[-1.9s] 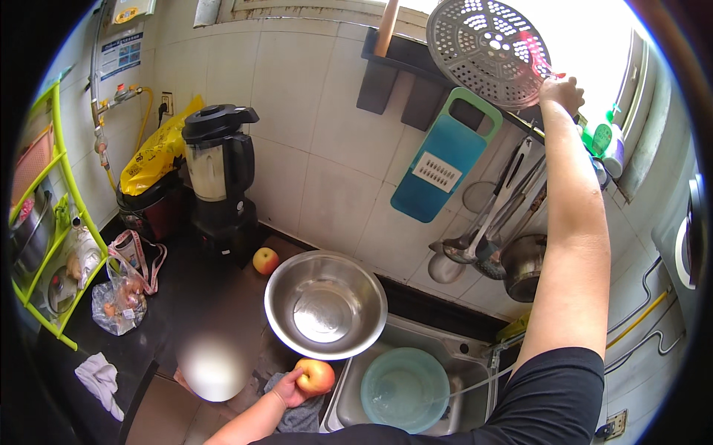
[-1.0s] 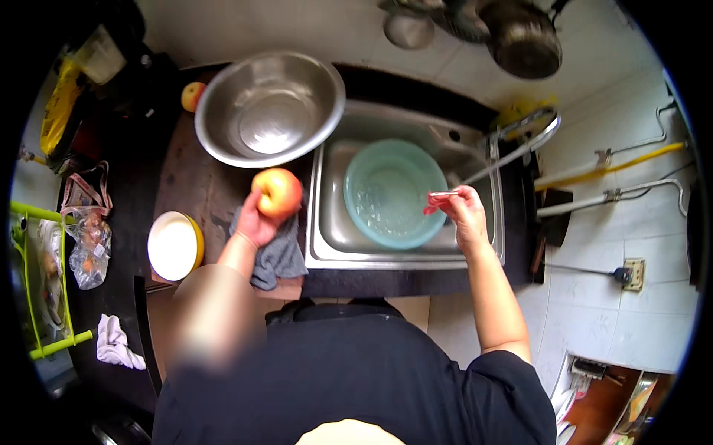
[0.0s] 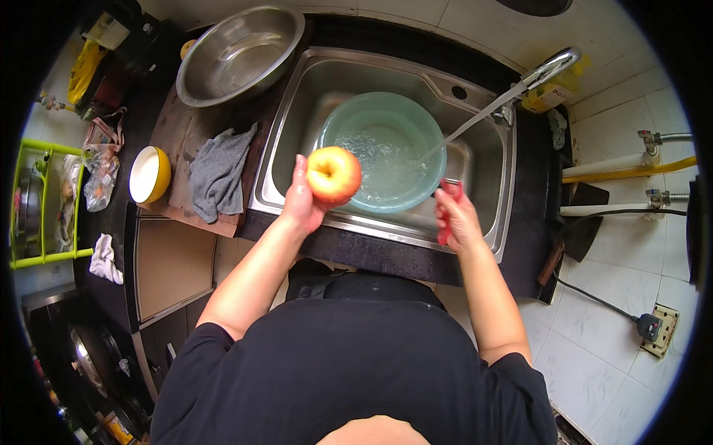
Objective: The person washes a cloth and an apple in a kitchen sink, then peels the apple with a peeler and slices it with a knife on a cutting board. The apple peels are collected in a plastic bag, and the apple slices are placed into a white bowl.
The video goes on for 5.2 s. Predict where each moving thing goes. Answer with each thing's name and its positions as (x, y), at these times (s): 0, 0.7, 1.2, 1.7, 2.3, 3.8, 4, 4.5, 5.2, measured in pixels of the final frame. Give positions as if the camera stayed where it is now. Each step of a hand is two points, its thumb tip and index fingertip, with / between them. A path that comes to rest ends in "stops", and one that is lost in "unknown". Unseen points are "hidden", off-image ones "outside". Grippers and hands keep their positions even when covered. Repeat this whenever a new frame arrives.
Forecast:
red-yellow apple: (333, 175) (393, 180) (396, 184) (391, 194) (416, 206) (428, 241) (423, 240) (424, 210) (409, 212)
pink-red peeler: (447, 211) (441, 194) (479, 213) (497, 221) (503, 225) (478, 210) (480, 207) (511, 200) (506, 206)
left hand: (297, 156)/(331, 159) (383, 194)/(397, 154) (391, 178)/(392, 162) (378, 168)/(389, 180) (413, 190)/(411, 190) (439, 213)/(438, 228) (433, 208)/(435, 227) (426, 189)/(426, 193) (395, 188)/(413, 191)
right hand: (444, 188)/(442, 185) (425, 200)/(441, 170) (470, 220)/(478, 204) (503, 216)/(502, 204) (510, 215)/(491, 206) (479, 209)/(466, 212) (477, 209)/(465, 213) (516, 189)/(506, 181) (504, 196)/(498, 188)

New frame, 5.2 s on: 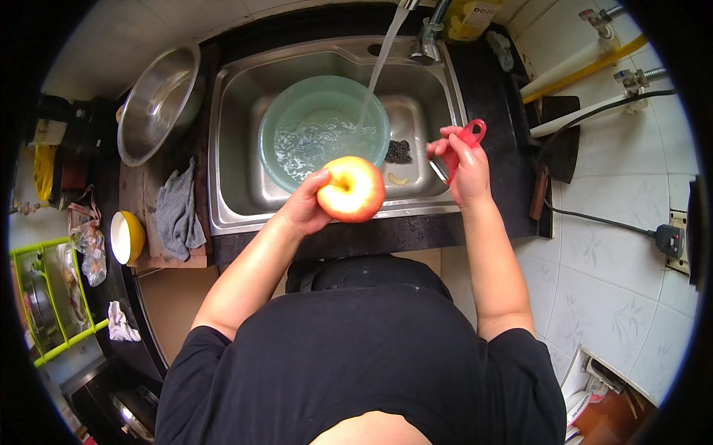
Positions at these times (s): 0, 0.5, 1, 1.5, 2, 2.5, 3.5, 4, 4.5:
red-yellow apple: (351, 189) (253, 180) (250, 161) (259, 156) (218, 186) (135, 325) (152, 417) (150, 407) (154, 407)
pink-red peeler: (459, 148) (454, 148) (439, 64) (399, 120) (420, 77) (271, 88) (115, 314) (111, 320) (106, 269)
light blue plastic basin: (324, 137) (324, 137) (324, 137) (326, 139) (314, 135) (191, 231) (141, 366) (133, 363) (131, 364)
left hand: (324, 170)/(352, 166) (230, 182)/(257, 168) (229, 164)/(252, 161) (237, 158)/(259, 150) (193, 197)/(219, 174) (126, 343)/(126, 309) (155, 431)/(150, 416) (151, 420)/(151, 407) (154, 418)/(151, 404)
right hand: (453, 137)/(444, 131) (448, 129)/(441, 128) (427, 70)/(418, 69) (383, 122)/(395, 119) (397, 90)/(396, 86) (257, 117)/(259, 110) (121, 325)/(124, 319) (114, 328)/(116, 321) (106, 272)/(102, 263)

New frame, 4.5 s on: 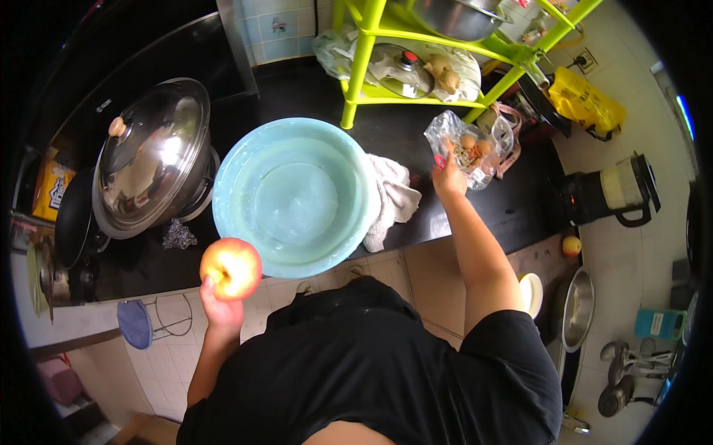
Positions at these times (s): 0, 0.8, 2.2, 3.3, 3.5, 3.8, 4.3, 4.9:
red-yellow apple: (231, 269) (376, 214) (436, 174) (445, 192) (430, 177) (434, 185) (428, 179) (426, 179)
pink-red peeler: (439, 161) (448, 192) (483, 186) (470, 172) (485, 158) (478, 171) (484, 159) (488, 158)
clear plastic bag of scraps: (466, 149) (437, 173) (490, 184) stops
left hand: (203, 274)/(221, 248) (352, 199)/(368, 182) (435, 162)/(436, 167) (437, 170)/(448, 178) (424, 163)/(429, 170) (431, 170)/(435, 176) (422, 168)/(427, 171) (425, 176)/(424, 170)
right hand: (438, 165)/(447, 155) (457, 193)/(449, 175) (481, 186)/(475, 180) (466, 166)/(462, 169) (477, 159)/(477, 160) (481, 165)/(475, 166) (484, 151)/(481, 154) (491, 159)/(485, 152)

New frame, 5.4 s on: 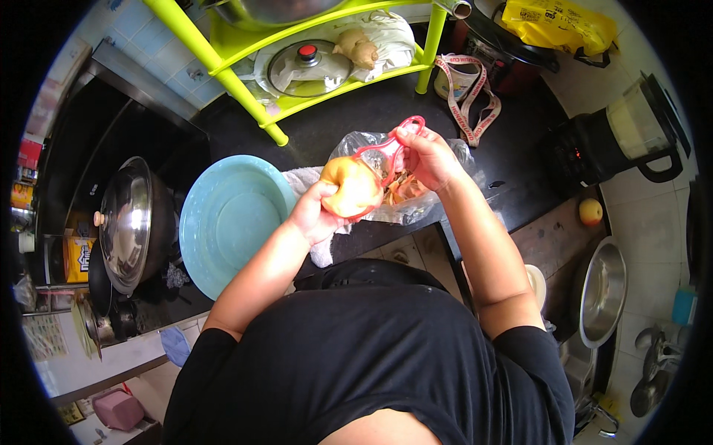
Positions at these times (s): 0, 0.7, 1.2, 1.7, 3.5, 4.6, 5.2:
red-yellow apple: (350, 187) (348, 175) (352, 183) (323, 160) (331, 157) (330, 174) (340, 179)
pink-red peeler: (392, 149) (379, 144) (380, 145) (409, 155) (412, 144) (396, 143) (381, 152)
left hand: (329, 188)/(357, 174) (307, 184)/(358, 161) (323, 177)/(363, 159) (306, 173)/(328, 144) (296, 151)/(336, 142) (309, 171)/(336, 162) (314, 174)/(349, 169)
right hand: (401, 132)/(396, 137) (377, 147)/(369, 135) (382, 126)/(376, 130) (404, 141)/(403, 148) (407, 127)/(392, 131) (389, 144)/(390, 143) (393, 133)/(386, 138)

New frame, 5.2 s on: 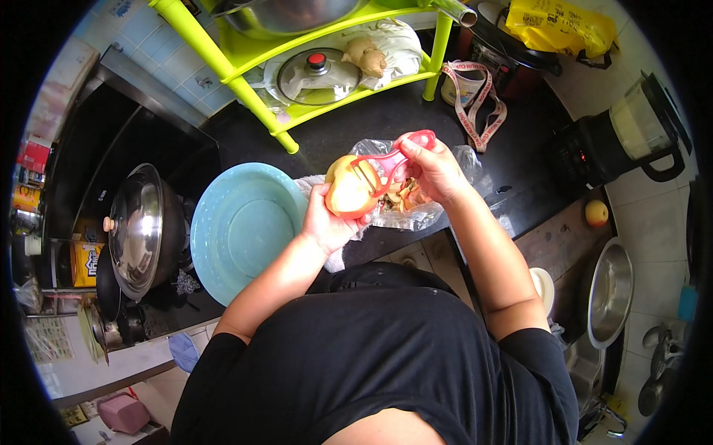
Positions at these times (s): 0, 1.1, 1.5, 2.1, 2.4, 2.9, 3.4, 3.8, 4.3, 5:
red-yellow apple: (352, 186) (347, 206) (356, 203) (351, 183) (355, 186) (354, 191) (350, 210) (350, 191) (352, 203) (360, 209)
pink-red peeler: (393, 159) (410, 156) (387, 166) (409, 135) (381, 150) (374, 157) (392, 148) (399, 145) (412, 149) (386, 152)
left hand: (327, 181)/(361, 176) (320, 192)/(355, 183) (335, 188)/(367, 184) (327, 180)/(360, 177) (334, 178)/(355, 171) (336, 181)/(356, 173) (329, 208)/(362, 183) (329, 188)/(355, 175) (324, 198)/(364, 179) (352, 206)/(364, 182)
right hand: (405, 141)/(398, 145) (401, 142)/(402, 147) (385, 143)/(384, 149) (408, 132)/(408, 133) (387, 139)/(383, 137) (367, 169)/(370, 150) (390, 143)/(392, 148) (392, 144)/(396, 140) (402, 150)/(408, 149) (385, 149)/(388, 145)

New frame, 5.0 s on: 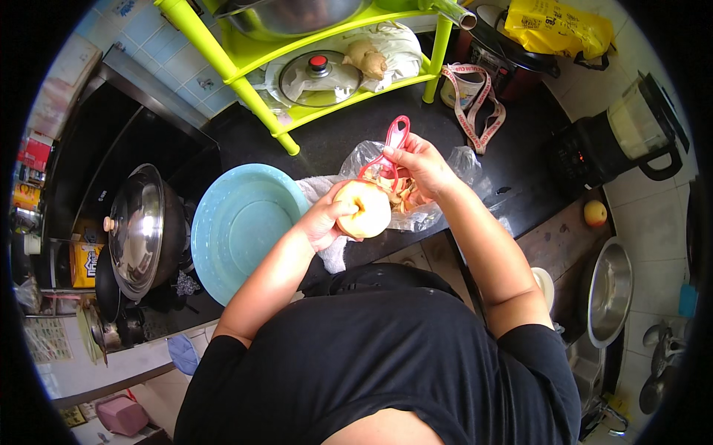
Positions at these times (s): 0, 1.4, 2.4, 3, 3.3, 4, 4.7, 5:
red-yellow apple: (362, 209) (347, 187) (360, 184) (356, 186) (357, 192) (346, 183) (344, 201) (348, 186)
pink-red peeler: (388, 154) (390, 158) (411, 142) (390, 160) (396, 153) (395, 153) (402, 151) (419, 139)
left hand: (354, 206)/(365, 183) (333, 199)/(353, 167) (338, 199)/(362, 171) (331, 171)/(361, 165) (322, 184)/(361, 174) (310, 178)/(350, 159) (304, 197)/(359, 174) (316, 180)/(355, 163)
right hand: (386, 150)/(390, 146) (397, 144)/(394, 148) (404, 142)/(405, 141) (391, 155)/(392, 154) (406, 140)/(405, 147) (395, 151)/(395, 150) (412, 142)/(409, 148) (424, 130)/(423, 134)

